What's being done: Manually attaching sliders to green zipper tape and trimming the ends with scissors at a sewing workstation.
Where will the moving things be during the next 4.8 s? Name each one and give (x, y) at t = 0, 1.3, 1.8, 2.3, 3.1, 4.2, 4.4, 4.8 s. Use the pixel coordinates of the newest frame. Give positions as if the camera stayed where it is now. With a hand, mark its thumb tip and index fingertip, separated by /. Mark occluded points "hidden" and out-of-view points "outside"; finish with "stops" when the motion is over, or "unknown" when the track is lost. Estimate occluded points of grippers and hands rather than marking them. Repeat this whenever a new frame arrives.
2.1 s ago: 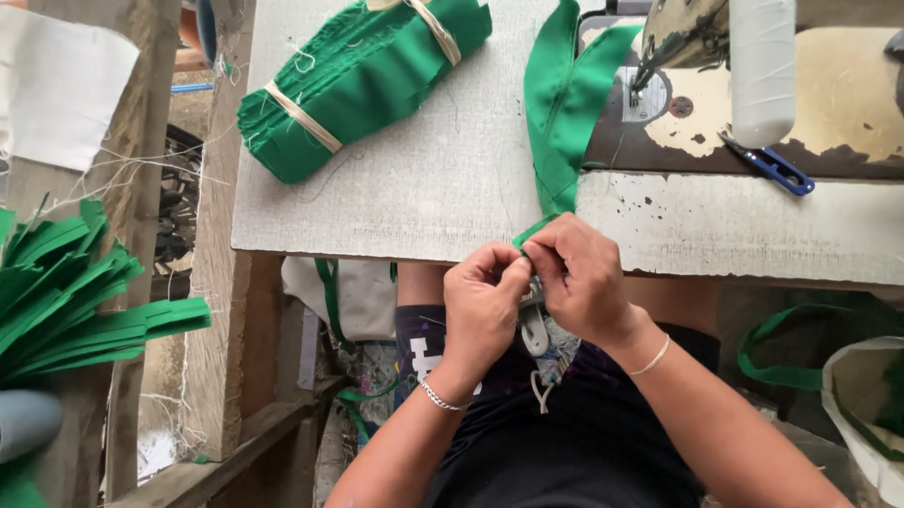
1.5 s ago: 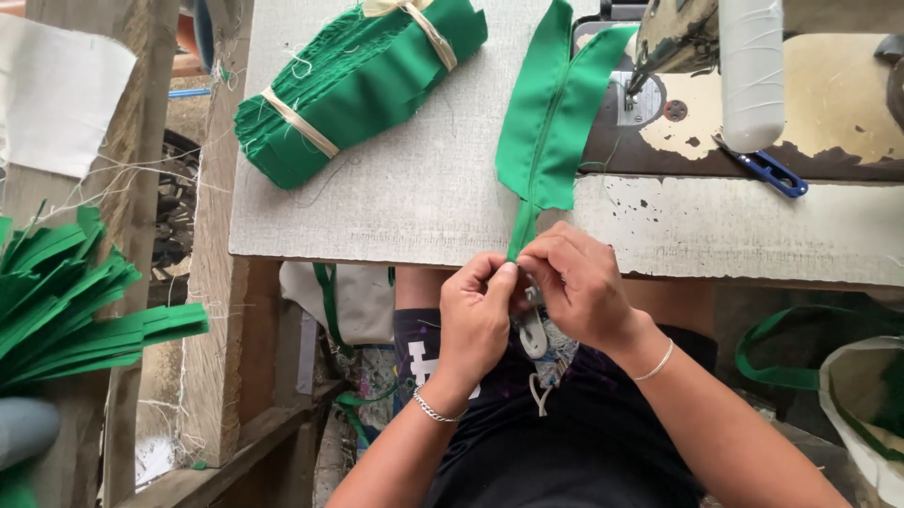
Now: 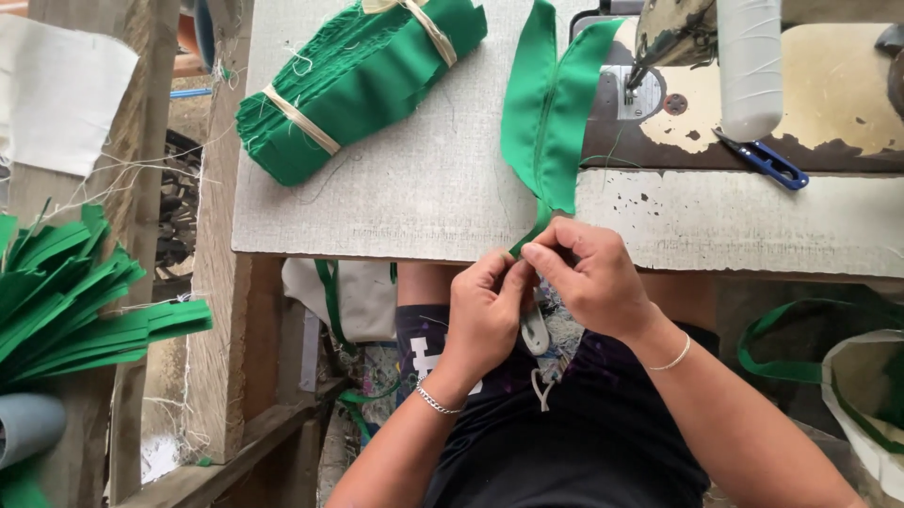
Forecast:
green fabric zipper panel: (548, 127) (539, 129) (536, 131) (539, 135) (537, 139) (538, 206) (543, 244) (534, 247)
left hand: (527, 260)/(535, 283) (501, 273)/(522, 290) (516, 263)/(528, 284) (530, 271)/(539, 286) (517, 273)/(523, 302) (507, 325)/(509, 356) (496, 368)/(497, 403) (469, 363)/(470, 388)
right hand: (533, 245)/(531, 263) (519, 256)/(521, 268) (524, 246)/(529, 261) (532, 254)/(531, 271) (517, 259)/(528, 273) (547, 165)/(571, 183) (594, 137)/(609, 158) (601, 142)/(608, 154)

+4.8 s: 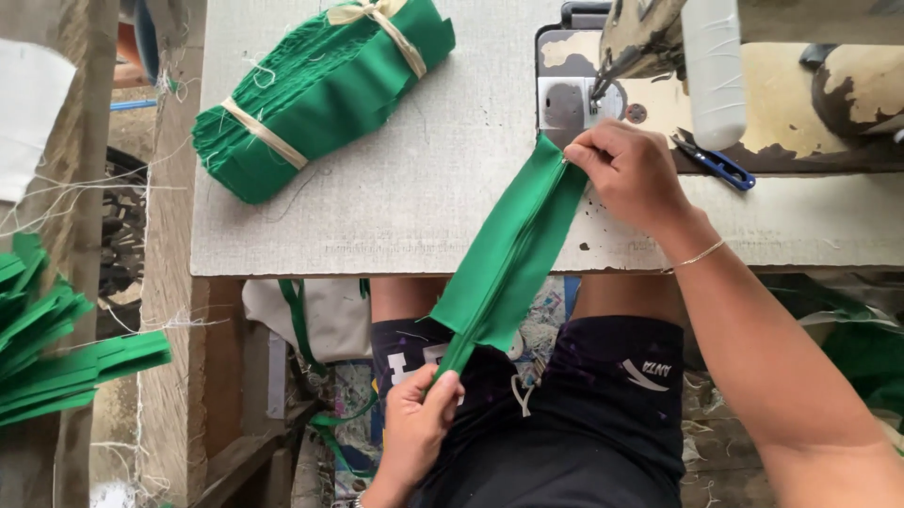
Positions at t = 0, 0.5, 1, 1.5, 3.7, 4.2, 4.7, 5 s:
green fabric zipper panel: (511, 254) (514, 225) (476, 185) (465, 196) (450, 175) stops
long green fabric strip: hidden hidden hidden hidden hidden outside (539, 324) (625, 342)
left hand: (453, 374)/(456, 400) (382, 243)/(344, 278) (483, 197)/(469, 153) (466, 192)/(482, 150) (510, 194)/(520, 184) (806, 326)/(793, 267) (383, 184)/(388, 176) (505, 237)/(520, 212)
right hand: (570, 150)/(577, 161) (643, 186)/(660, 208) (475, 317)/(507, 275) (844, 373)/(836, 364) unknown

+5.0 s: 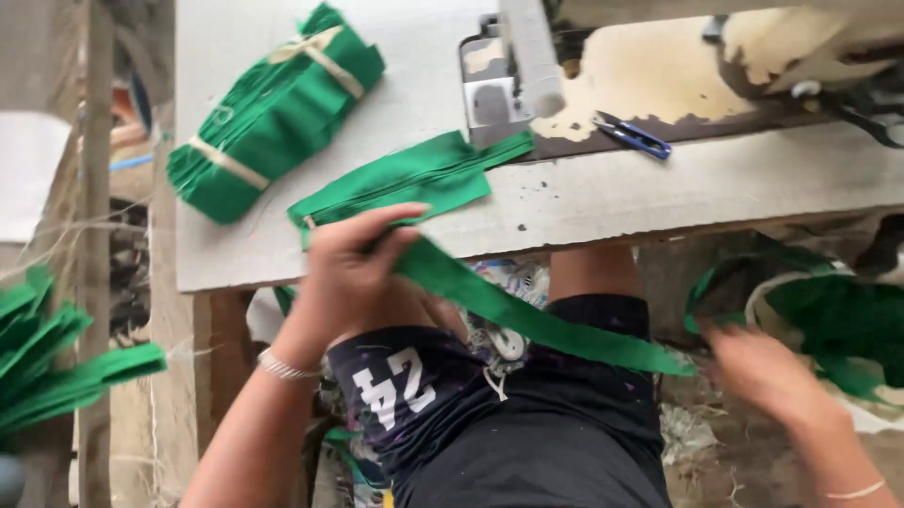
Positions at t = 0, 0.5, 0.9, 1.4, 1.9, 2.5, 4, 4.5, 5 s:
green fabric zipper panel: (403, 183) (403, 183) (383, 223) (392, 218) (396, 219) (395, 229) (385, 241) stops
long green fabric strip: (530, 322) (551, 276) (547, 291) (538, 299) (549, 300) (541, 305) stops
left hand: (413, 239)/(420, 216) (497, 167)/(485, 136) (496, 208)/(496, 184) (521, 206)/(518, 192) (532, 213)/(529, 208) (531, 235)/(517, 197) (522, 229)/(512, 199) (527, 243)/(529, 210) (514, 226)/(527, 220)
right hand: (699, 364)/(697, 337) (526, 194)/(531, 164) (546, 198)/(545, 192) (541, 205)/(541, 190) (578, 212)/(580, 210) (543, 232)/(539, 227) (525, 220)/(533, 215) (530, 214)/(532, 217) (528, 244)/(534, 225)

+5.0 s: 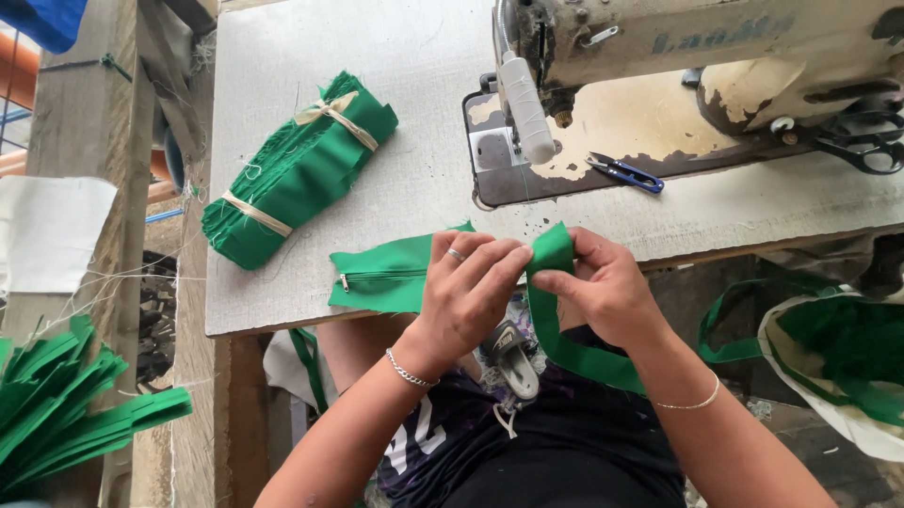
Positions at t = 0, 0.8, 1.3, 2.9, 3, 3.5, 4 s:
green fabric zipper panel: (403, 272) (396, 291) (391, 285) (391, 286) (418, 288) (409, 280) (381, 178)
long green fabric strip: (551, 336) (564, 343) (543, 306) (576, 303) (566, 297) (526, 278) (505, 186)
large black scissors: (845, 144) (845, 144) (845, 144) (845, 144) (845, 144) (818, 173) (803, 191)
left hand: (519, 258)/(532, 252) (524, 272)/(528, 263) (513, 252)/(516, 249) (509, 224)/(514, 214) (496, 218)/(501, 212) (423, 200)/(419, 211) (327, 91)/(332, 104)
right hand: (533, 274)/(538, 256) (526, 265)/(528, 266) (525, 270)/(548, 257) (574, 226)/(572, 225) (736, 179)/(729, 161) unknown

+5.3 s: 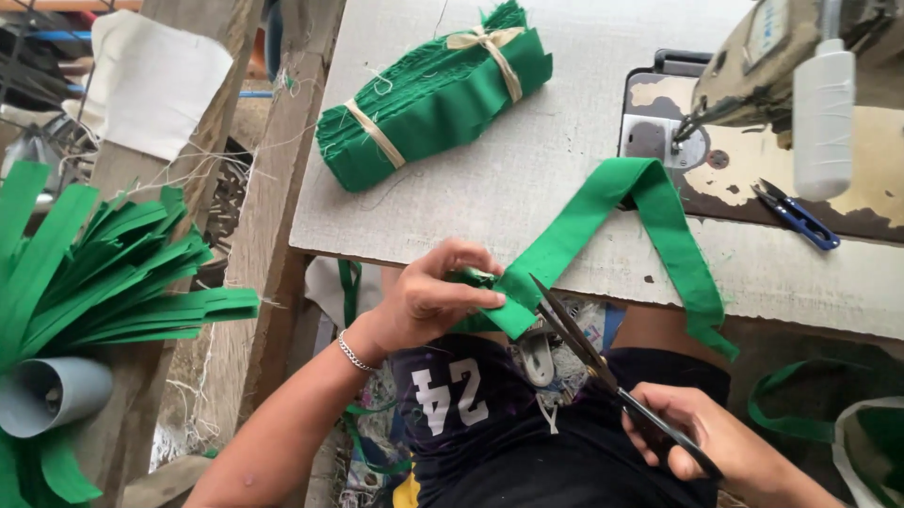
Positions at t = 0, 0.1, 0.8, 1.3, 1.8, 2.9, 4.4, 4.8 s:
green fabric zipper panel: (473, 303) (467, 310) (468, 316) (479, 317) (484, 316) (504, 351) (619, 349) (622, 336)
long green fabric strip: (636, 181) (630, 185) (634, 184) (651, 185) (656, 183) (867, 148) outside outside
large black scissors: (610, 381) (605, 377) (612, 373) (621, 375) (616, 375) outside outside outside
short green fabric tab: hidden hidden hidden hidden hidden (551, 255) (666, 302) (667, 282)
left hand: (482, 300)/(501, 303) (472, 304)/(497, 299) (472, 291)/(504, 310) (483, 287)/(517, 309) (492, 283)/(522, 307) (531, 277)/(533, 260) (627, 301)/(643, 298) (637, 307)/(634, 300)
right hand: (663, 456)/(631, 437) (669, 453)/(631, 435) (689, 446)/(644, 435) (706, 461)/(660, 443) (650, 469)/(667, 443) outside (656, 292)/(680, 321) (685, 266)/(683, 293)

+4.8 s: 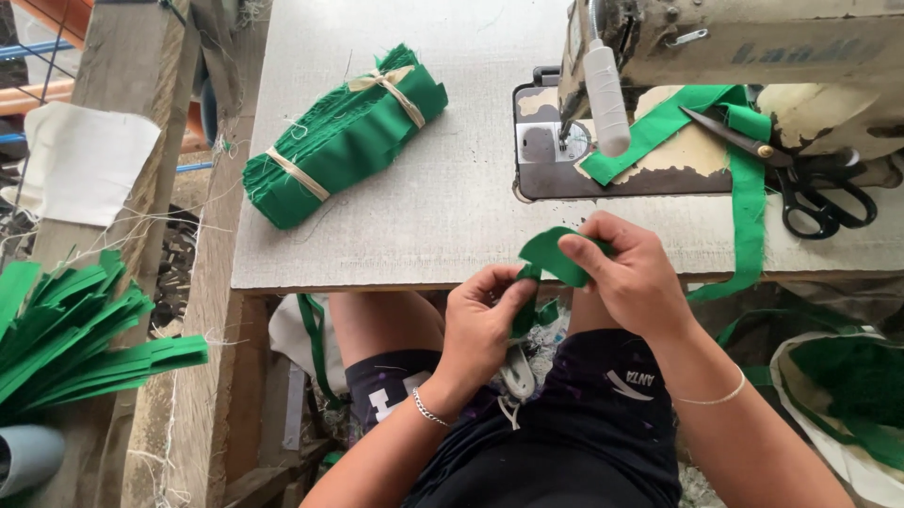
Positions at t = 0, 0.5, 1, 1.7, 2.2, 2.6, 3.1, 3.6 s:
green fabric zipper panel: (531, 310) (540, 312) (527, 305) (529, 329) (542, 325) (520, 271) (409, 225) (412, 220)
short green fabric tab: (557, 255) (548, 269) (533, 277) (542, 294) (547, 278) (552, 271) (552, 199) (555, 191)
left hand: (537, 282)/(536, 277) (542, 280)/(527, 249) (527, 268)/(526, 267) (541, 298)/(542, 291) (560, 299)/(556, 281) (527, 276)/(538, 273) (543, 198)/(547, 196) (550, 189)/(546, 194)
right hand: (565, 239)/(573, 263) (549, 273)/(542, 262) (586, 285)/(549, 267) (540, 303)/(547, 291) (550, 278)/(561, 279) (557, 282)/(550, 271) (562, 209)/(562, 202) (567, 198)/(573, 204)

